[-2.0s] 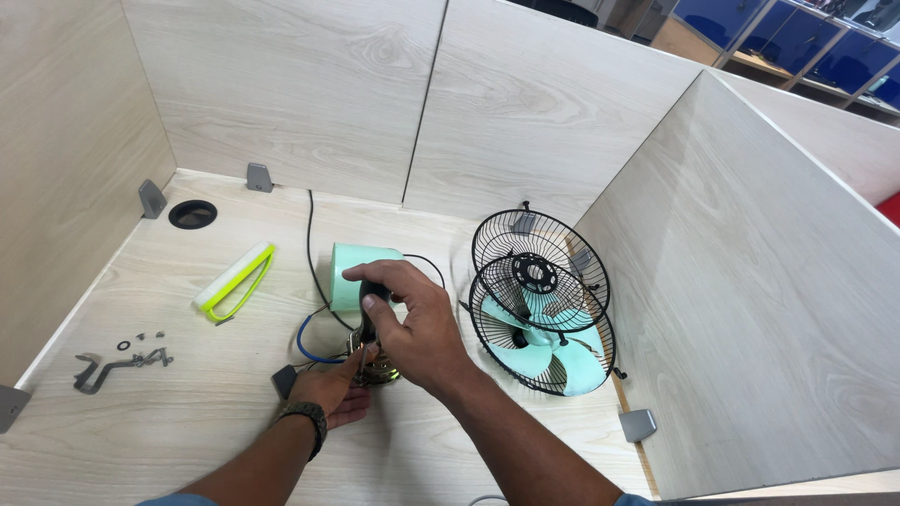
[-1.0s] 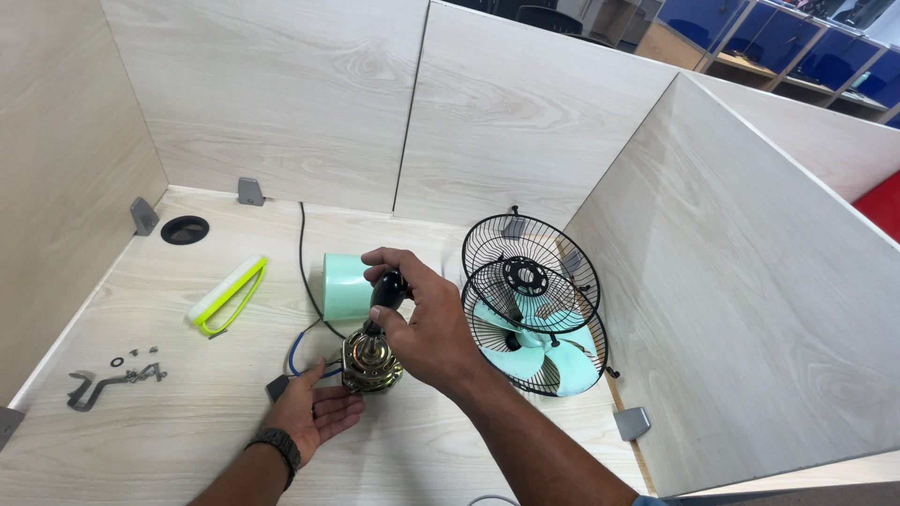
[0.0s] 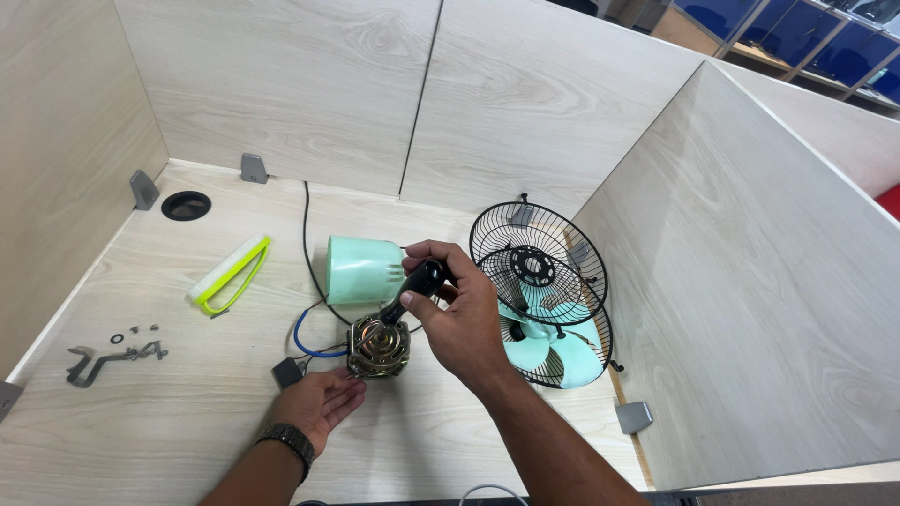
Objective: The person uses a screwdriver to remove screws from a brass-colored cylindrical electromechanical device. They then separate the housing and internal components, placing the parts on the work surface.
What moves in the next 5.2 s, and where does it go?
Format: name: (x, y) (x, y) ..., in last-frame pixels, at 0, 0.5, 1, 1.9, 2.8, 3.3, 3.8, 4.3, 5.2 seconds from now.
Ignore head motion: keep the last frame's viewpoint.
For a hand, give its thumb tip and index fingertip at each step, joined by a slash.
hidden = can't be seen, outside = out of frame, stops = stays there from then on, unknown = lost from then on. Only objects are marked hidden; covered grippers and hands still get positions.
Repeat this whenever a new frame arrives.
black-handled screwdriver: (405, 301) (400, 301) (419, 301) (422, 310) (430, 311) (414, 313) (357, 331) (436, 322) (489, 355)
long metal screw: hidden hidden hidden hidden (340, 372) (238, 372) (124, 372) (132, 394) (132, 394)
brass motor housing half: (378, 344) (380, 343) (382, 344) (383, 345) (388, 337) (388, 337) (388, 337) (388, 337) (402, 335)
left hand: (339, 380)/(349, 373) (343, 363)/(348, 366) (356, 376)/(341, 360) (359, 370)/(355, 365) (345, 379)/(335, 367) (328, 389)/(319, 389) (164, 368)/(142, 371) (320, 353)/(297, 340) (399, 367)/(399, 315)
right hand: (403, 296)/(408, 254) (393, 299)/(394, 261) (416, 291)/(422, 253) (417, 301)/(423, 264) (418, 306)/(422, 273) (403, 312)/(404, 281) (361, 325)/(361, 293) (437, 317)/(442, 284) (479, 365)/(504, 358)

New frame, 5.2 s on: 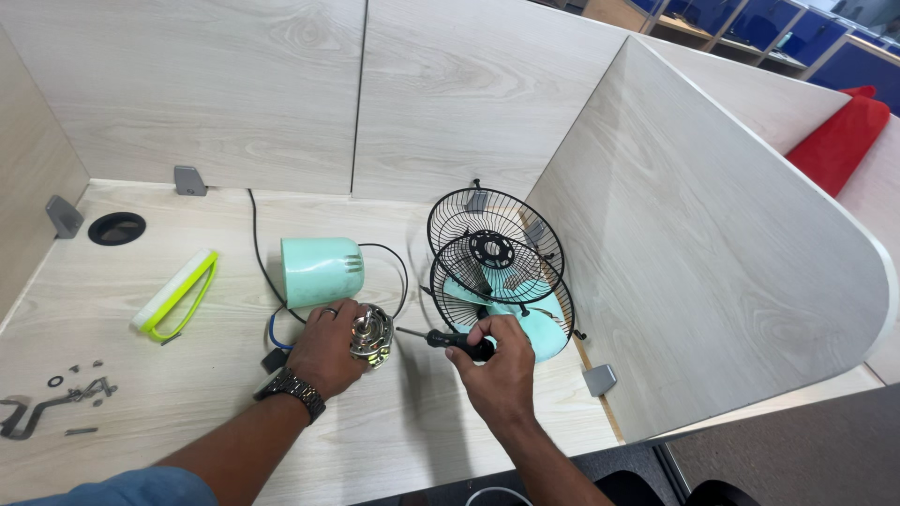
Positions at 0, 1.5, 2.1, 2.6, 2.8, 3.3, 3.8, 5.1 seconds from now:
black-handled screwdriver: (453, 342) (419, 316) (400, 362) stops
brass motor housing half: (366, 333) (372, 327) (374, 344) (367, 371) (365, 379) (375, 384) (379, 370) (355, 351)
left hand: (370, 365)/(364, 313) (377, 356)/(365, 312) (379, 379)/(365, 327) (370, 405)/(359, 353) (362, 409)/(356, 353) (355, 417)/(370, 349) (371, 395)/(352, 335) (316, 384)/(320, 321)
right hand: (447, 352)/(471, 343) (416, 373)/(421, 361) (403, 393)/(409, 345) (382, 407)/(390, 344) (378, 414)/(387, 352) (389, 417)/(390, 363) (385, 404)/(394, 341) (355, 401)/(362, 323)

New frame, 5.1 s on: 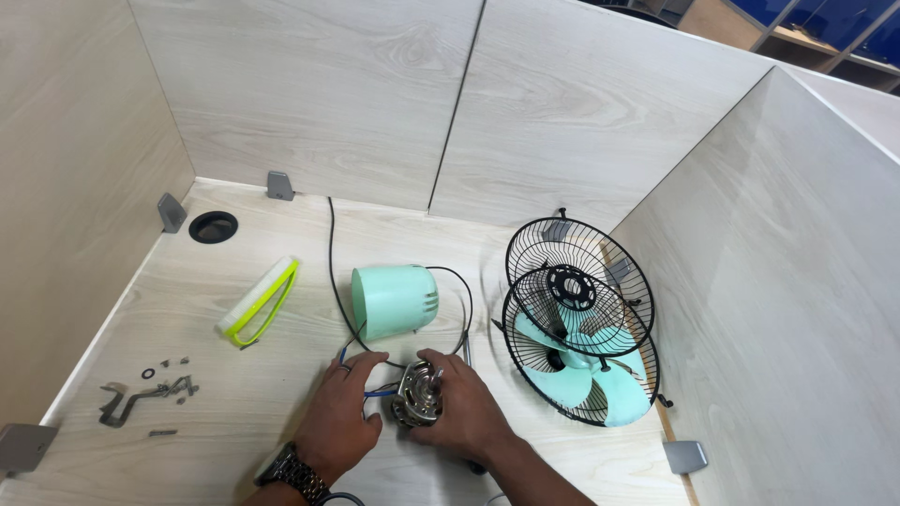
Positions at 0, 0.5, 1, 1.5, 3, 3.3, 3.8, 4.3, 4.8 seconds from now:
brass motor housing half: (419, 392) (414, 389) (417, 368) (396, 338) (270, 400) (268, 398) (254, 410) stops
silvery brass motor housing half: hidden hidden (404, 416) (393, 423) (394, 420) (393, 420) (391, 419) (390, 414) (369, 406)
copper-wound stator: hidden hidden (405, 404) (403, 401) (406, 392) (404, 387) (403, 384) (402, 381) (389, 372)
black wired capacitor: (330, 402) (330, 402) (330, 402) (330, 402) (330, 402) (330, 402) (330, 402) (330, 402) (337, 350)
left hand: (374, 414)/(384, 349) (398, 404)/(381, 401) (397, 388)/(388, 376) (371, 361)/(378, 380) (260, 416)/(252, 432) (291, 397)/(285, 436) (384, 390)/(391, 406) (388, 385)/(368, 382) (370, 375)/(380, 384)
right hand: (411, 440)/(425, 354) (397, 427)/(428, 361) (406, 405)/(436, 330) (372, 366)/(420, 290) (405, 416)/(438, 361) (391, 424)/(419, 357) (388, 403)/(412, 358) (394, 391)/(417, 357) (390, 374)/(409, 348)

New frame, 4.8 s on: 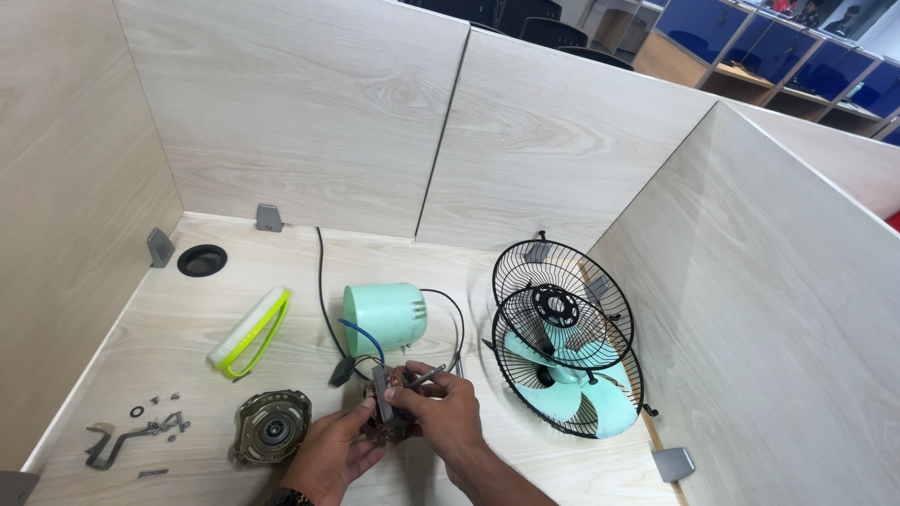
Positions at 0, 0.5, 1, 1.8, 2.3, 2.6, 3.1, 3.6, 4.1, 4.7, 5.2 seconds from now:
silvery brass motor housing half: (375, 424) (363, 417) (345, 404) (343, 412) stops
copper-wound stator: (390, 394) (397, 390) (407, 406) (415, 413) (428, 424) (423, 414) (435, 420) (449, 400) (437, 391) (464, 349) (459, 354)
steel rotor with shaft: (408, 389) (412, 388) (422, 405) (402, 420) (426, 434) (415, 424) (390, 394) (356, 393) (304, 347) (307, 342) (318, 338)
mint green motor cover: (385, 318) (385, 318) (385, 318) (394, 328) (404, 331) (400, 330) (402, 327) (409, 316) (403, 312) (423, 284) (414, 291)
black wired capacitor: (342, 371) (346, 374) (355, 370) (377, 386) (366, 387) (386, 380) (414, 385) (427, 363) (422, 352) (436, 327) (451, 324)
left hand: (368, 398)/(378, 408) (344, 409)/(350, 411) (342, 424)/(339, 401) (414, 447)/(386, 394) (424, 431)/(414, 414) (402, 420)/(398, 408) (368, 371)/(360, 389) (329, 386)/(343, 391) (284, 346)/(278, 353) (284, 341)/(286, 351) (318, 350)/(292, 336)
right hand: (391, 394)/(408, 369) (404, 388)/(412, 372) (421, 399)/(424, 386) (445, 410)/(425, 413) (453, 420)/(412, 416) (456, 405)/(423, 411) (449, 408)/(429, 405) (468, 392)/(450, 394) (448, 385)/(437, 381) (488, 336)/(471, 342) (453, 363)/(457, 355)

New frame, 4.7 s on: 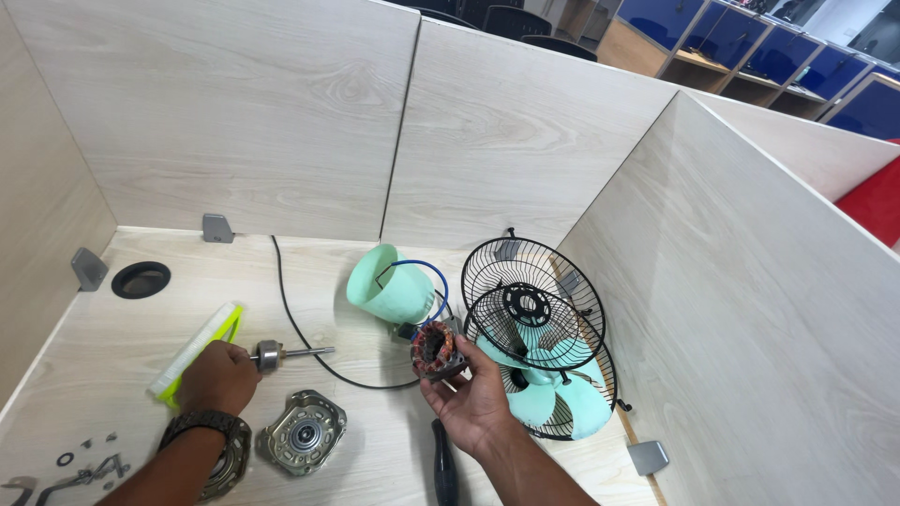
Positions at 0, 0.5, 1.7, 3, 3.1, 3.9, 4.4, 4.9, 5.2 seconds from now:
brass motor housing half: (225, 458) (225, 458) (212, 448) (229, 444) (236, 443) (248, 426) (223, 434) stops
silvery brass motor housing half: (304, 433) (304, 433) (304, 433) (304, 433) (304, 433) (308, 429) (314, 407) (319, 401) (321, 403)
copper-wound stator: (437, 351) (431, 357) (392, 361) (393, 367) (391, 368) (381, 371) (381, 368) (381, 352) (385, 350)
steel rotor with shaft: (269, 356) (280, 349) (270, 332) stops
mint green motor cover: (390, 287) (380, 295) (369, 268) stops
black wired capacitor: (405, 332) (421, 328) (354, 311) stops
left hand: (245, 355)/(248, 364) (283, 361)/(254, 347) (251, 475)/(189, 394) (265, 496)/(242, 404) (266, 487)/(248, 402) (291, 477)/(264, 400) (309, 462)/(278, 385) (317, 466)/(292, 381) (326, 464)/(295, 381)
right hand: (461, 337)/(444, 343) (426, 369)/(430, 359) (370, 390)/(395, 357) (388, 411)/(405, 367) (390, 423)/(403, 370) (388, 422)/(392, 377) (386, 395)/(392, 380) (383, 375)/(392, 360) (386, 378)/(394, 360)

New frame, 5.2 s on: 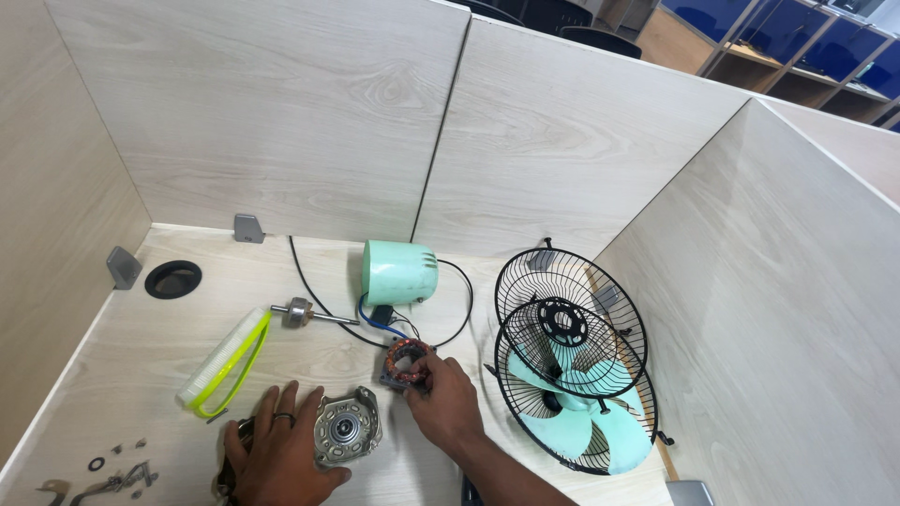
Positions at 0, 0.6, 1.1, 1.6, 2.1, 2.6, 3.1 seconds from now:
black-handled screwdriver: (468, 491) (468, 491) (468, 491) (468, 491) (468, 491) (458, 425) (453, 413)
silvery brass motor housing half: (343, 427) (347, 417) (348, 405) (346, 400) (348, 403) (342, 403) (335, 416)
left hand: (344, 481)/(315, 391) (342, 453)/(339, 391) (337, 440)/(334, 384) (338, 432)/(333, 379) (346, 447)/(344, 388) (341, 482)/(340, 421) (340, 458)/(341, 407)
right hand: (409, 394)/(417, 375) (418, 416)/(415, 372) (423, 420)/(421, 380) (424, 442)/(417, 399) (450, 447)/(453, 416) (465, 477)/(459, 444) (457, 477)/(453, 431)

